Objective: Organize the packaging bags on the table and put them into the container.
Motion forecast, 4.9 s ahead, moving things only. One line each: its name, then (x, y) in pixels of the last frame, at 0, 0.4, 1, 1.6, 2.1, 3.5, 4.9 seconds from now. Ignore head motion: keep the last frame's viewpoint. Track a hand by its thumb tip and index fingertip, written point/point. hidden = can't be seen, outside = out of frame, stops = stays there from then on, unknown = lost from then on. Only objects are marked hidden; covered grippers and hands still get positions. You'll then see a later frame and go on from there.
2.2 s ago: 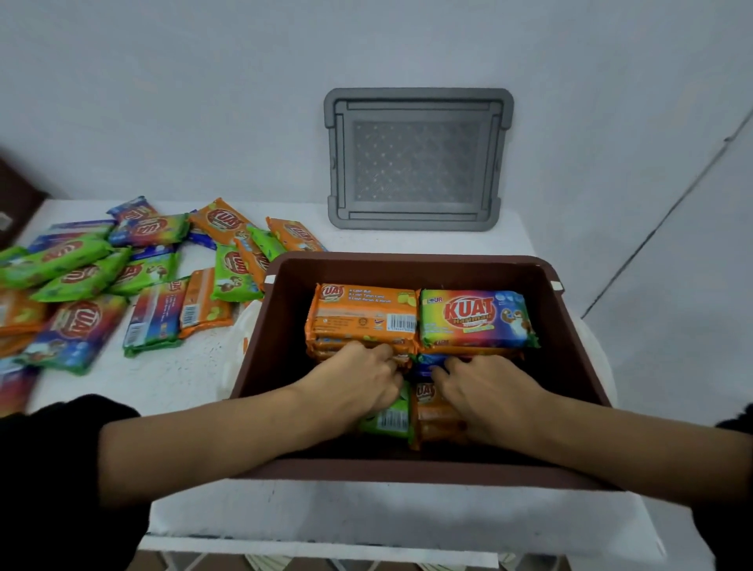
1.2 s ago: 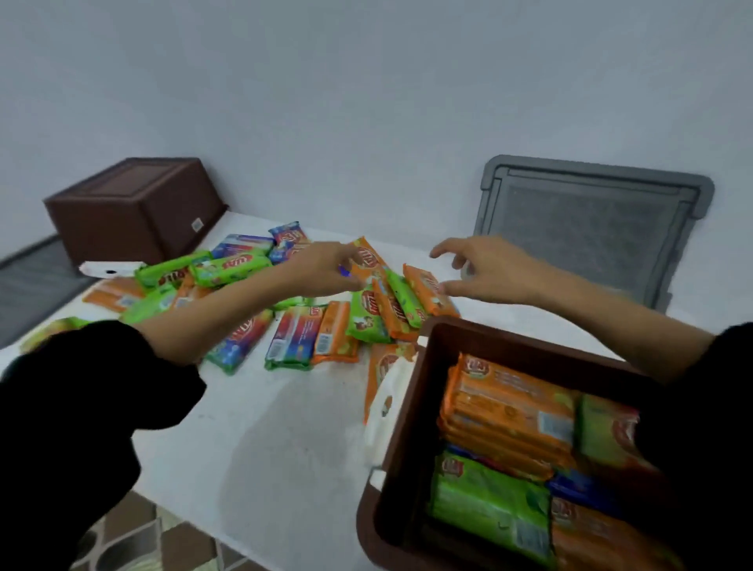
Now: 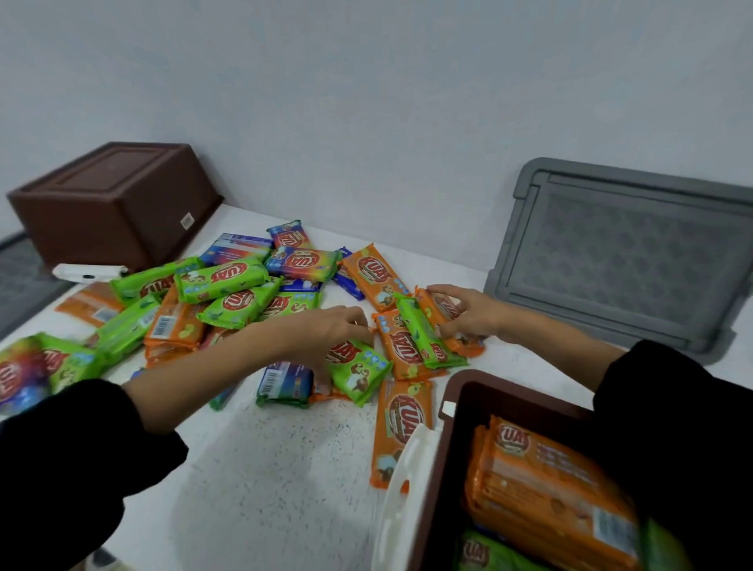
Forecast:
green soap packet: (351, 365) (354, 342) (575, 562) outside outside (511, 560) hidden
orange soap packet: (448, 320) (460, 315) outside outside outside hidden hidden
orange soap packet: (328, 384) (328, 384) (328, 384) (328, 384) (328, 384) (341, 376) outside
green soap packet: (425, 333) (425, 333) (425, 333) (425, 333) (425, 333) (431, 332) outside
left hand: (335, 389)/(378, 336) (351, 372)/(374, 320) outside/(603, 527) outside/(560, 562) outside (371, 378)/(357, 331) outside
right hand: (432, 334)/(425, 288) (446, 337)/(428, 282) outside/(717, 483) outside outside/(597, 570) (406, 341)/(406, 292) outside

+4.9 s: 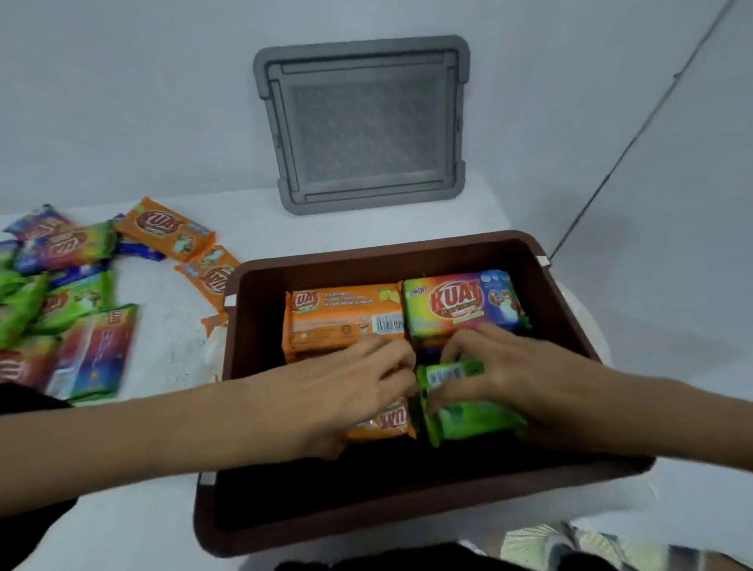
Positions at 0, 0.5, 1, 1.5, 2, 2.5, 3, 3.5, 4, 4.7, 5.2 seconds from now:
green soap packet: (473, 401) (456, 391) (473, 386) (473, 386) (473, 386) (473, 386) (473, 386) hidden hidden hidden hidden
rainbow soap packet: (94, 353) (94, 353) (94, 353) (94, 353) (118, 347) (187, 238) (352, 376) (372, 398) (373, 389) stops
orange soap packet: (212, 276) (212, 276) (212, 276) (212, 276) (229, 278) (272, 191) (471, 344) (463, 389) (478, 381) stops
orange soap packet: (214, 323) (214, 323) (214, 323) (214, 323) (214, 323) (214, 323) (214, 323) (214, 323) (214, 323) (252, 357) (240, 341)
left hand: (345, 434)/(420, 383) (360, 466)/(403, 391) (337, 318)/(339, 286) (142, 336)/(89, 306) (140, 340)/(111, 301) (214, 244)/(210, 165) (370, 432)/(421, 330) (392, 421)/(425, 345) (209, 253)/(214, 230) (114, 308)/(97, 264) (104, 314)/(91, 252)
right hand: (514, 431)/(427, 412) (491, 473)/(448, 400) (350, 307)/(317, 271) (184, 277)/(162, 238) (221, 302)/(181, 265) (268, 229)/(199, 166) (494, 392)/(394, 335) (450, 416)/(393, 366) (300, 259)/(255, 226) (226, 346)/(176, 334) (205, 322)/(193, 315)

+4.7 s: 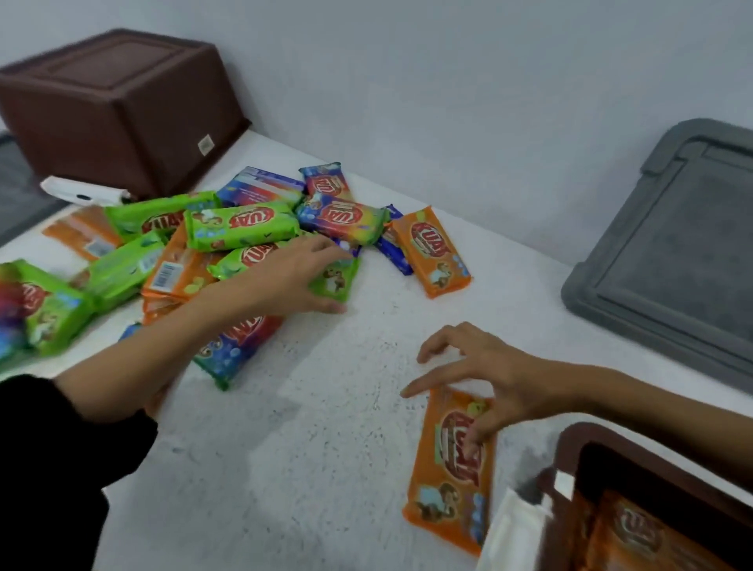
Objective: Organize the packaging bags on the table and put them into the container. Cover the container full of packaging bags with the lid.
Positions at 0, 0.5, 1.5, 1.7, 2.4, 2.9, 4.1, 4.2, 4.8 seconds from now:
green soap packet: (327, 276) (328, 275) (334, 297) (360, 278) outside outside hidden hidden outside
orange soap packet: (453, 465) (449, 435) (443, 375) (491, 341) hidden outside hidden hidden outside
gray plastic lid: (694, 253) (694, 253) (694, 253) (694, 253) (694, 253) (694, 253) (701, 266) (706, 265) outside
left hand: (349, 303)/(357, 249) (334, 299)/(358, 232) (317, 321)/(371, 279) (351, 309)/(401, 256) outside outside (678, 291)/(700, 166) (682, 291)/(706, 162) outside
right hand: (449, 450)/(398, 386) (443, 404)/(418, 367) (442, 396)/(399, 347) (482, 371)/(437, 307) unknown

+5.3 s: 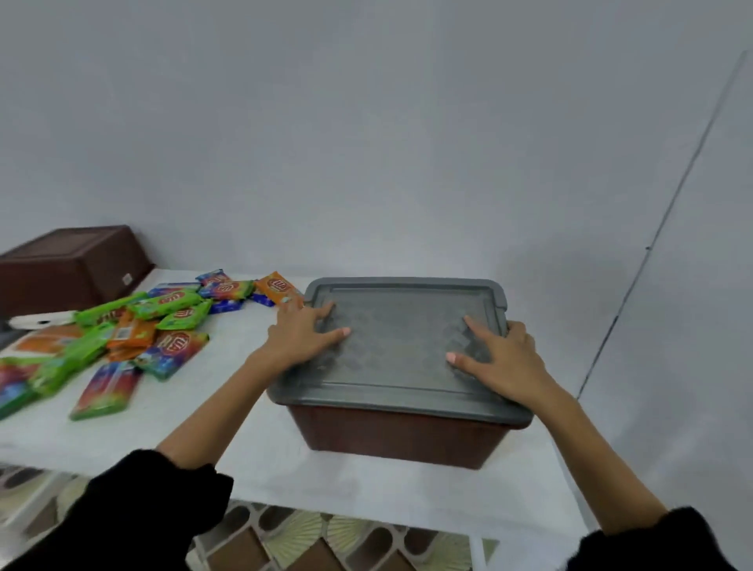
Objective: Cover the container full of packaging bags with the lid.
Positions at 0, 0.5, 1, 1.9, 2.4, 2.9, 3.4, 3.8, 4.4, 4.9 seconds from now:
gray plastic lid: (402, 345) (406, 343) (410, 345) (406, 347) (405, 347) (408, 347) (410, 350) (411, 320) (414, 270) (410, 262)
brown plastic container: (400, 418) (400, 418) (400, 418) (400, 418) (400, 418) (400, 418) (409, 416) (410, 383) (411, 320) (409, 308)
left hand: (355, 328)/(328, 302) (354, 325)/(334, 300) (349, 329)/(330, 303) (354, 333)/(318, 300) (351, 331)/(315, 290) (386, 350)/(347, 309) (387, 335)/(379, 350) (387, 300)/(380, 311) (391, 250)/(385, 269) (392, 241)/(385, 260)
right hand: (446, 354)/(465, 313) (470, 340)/(471, 320) (467, 345)/(474, 324) (433, 350)/(456, 326) (430, 353)/(449, 326) (430, 355)/(448, 327) (435, 334)/(435, 348) (436, 299)/(435, 307) (432, 246)/(433, 255) (429, 243)/(433, 262)

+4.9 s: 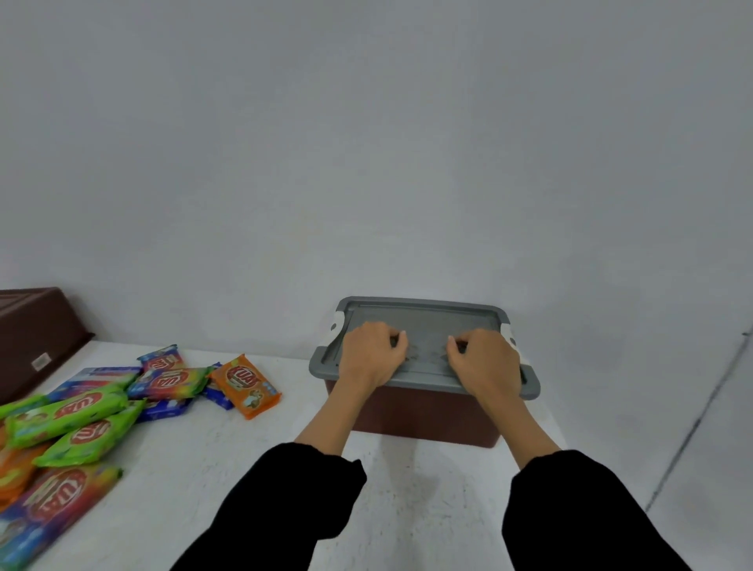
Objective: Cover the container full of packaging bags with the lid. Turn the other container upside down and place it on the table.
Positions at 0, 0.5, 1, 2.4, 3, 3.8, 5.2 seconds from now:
gray plastic lid: (422, 343) (431, 321) stops
brown plastic container: (421, 404) (420, 385) stops
brown plastic container: (33, 339) (33, 339) (33, 339) (18, 343) (108, 345) (319, 543) (399, 560)
left hand: (403, 328)/(391, 354) (378, 399)/(384, 372) outside outside outside outside/(195, 547) (290, 522)/(278, 454)
right hand: (455, 332)/(461, 359) (440, 385)/(451, 383) (28, 406)/(56, 375) outside (0, 313)/(53, 282) outside/(317, 507) (461, 498)/(451, 462)

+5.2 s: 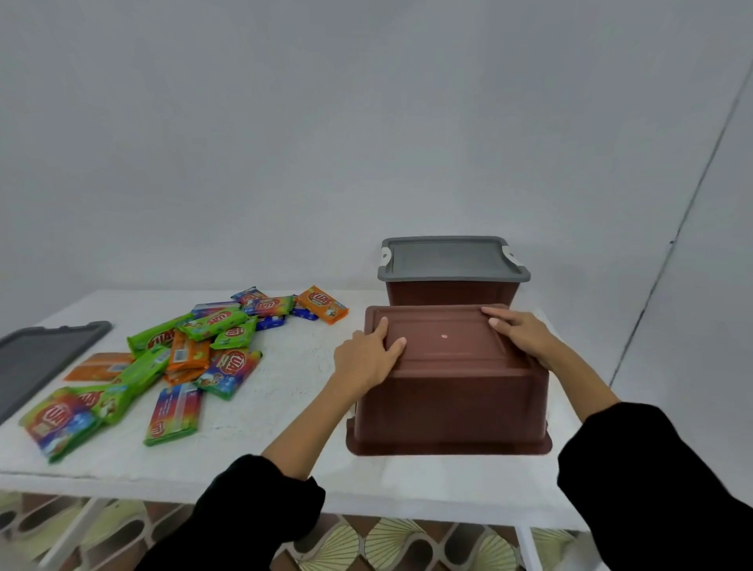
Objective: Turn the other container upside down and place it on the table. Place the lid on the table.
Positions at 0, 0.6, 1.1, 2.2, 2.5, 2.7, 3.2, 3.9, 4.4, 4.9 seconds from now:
brown plastic container: (449, 379) (451, 373) (444, 334) (440, 346) (445, 353) (445, 377) (449, 377) (415, 340) hidden hidden
gray plastic lid: (38, 359) (38, 359) (38, 359) (38, 359) (38, 359) (38, 359) (38, 359) (38, 359) (38, 359) outside
left hand: (401, 334)/(381, 312) (407, 381)/(370, 337) (397, 273)/(379, 251) (382, 318)/(346, 267) (387, 307)/(358, 264) (387, 329)/(361, 290) (380, 323)/(359, 294) (118, 327)/(110, 314) outside outside
right hand: (489, 320)/(480, 309) (505, 386)/(544, 335) (487, 281)/(496, 258) (505, 322)/(546, 276) (506, 303)/(527, 272) (501, 325)/(513, 301) (498, 327)/(507, 305) (233, 290)/(238, 263) (15, 355)/(20, 335) (31, 371)/(47, 352)

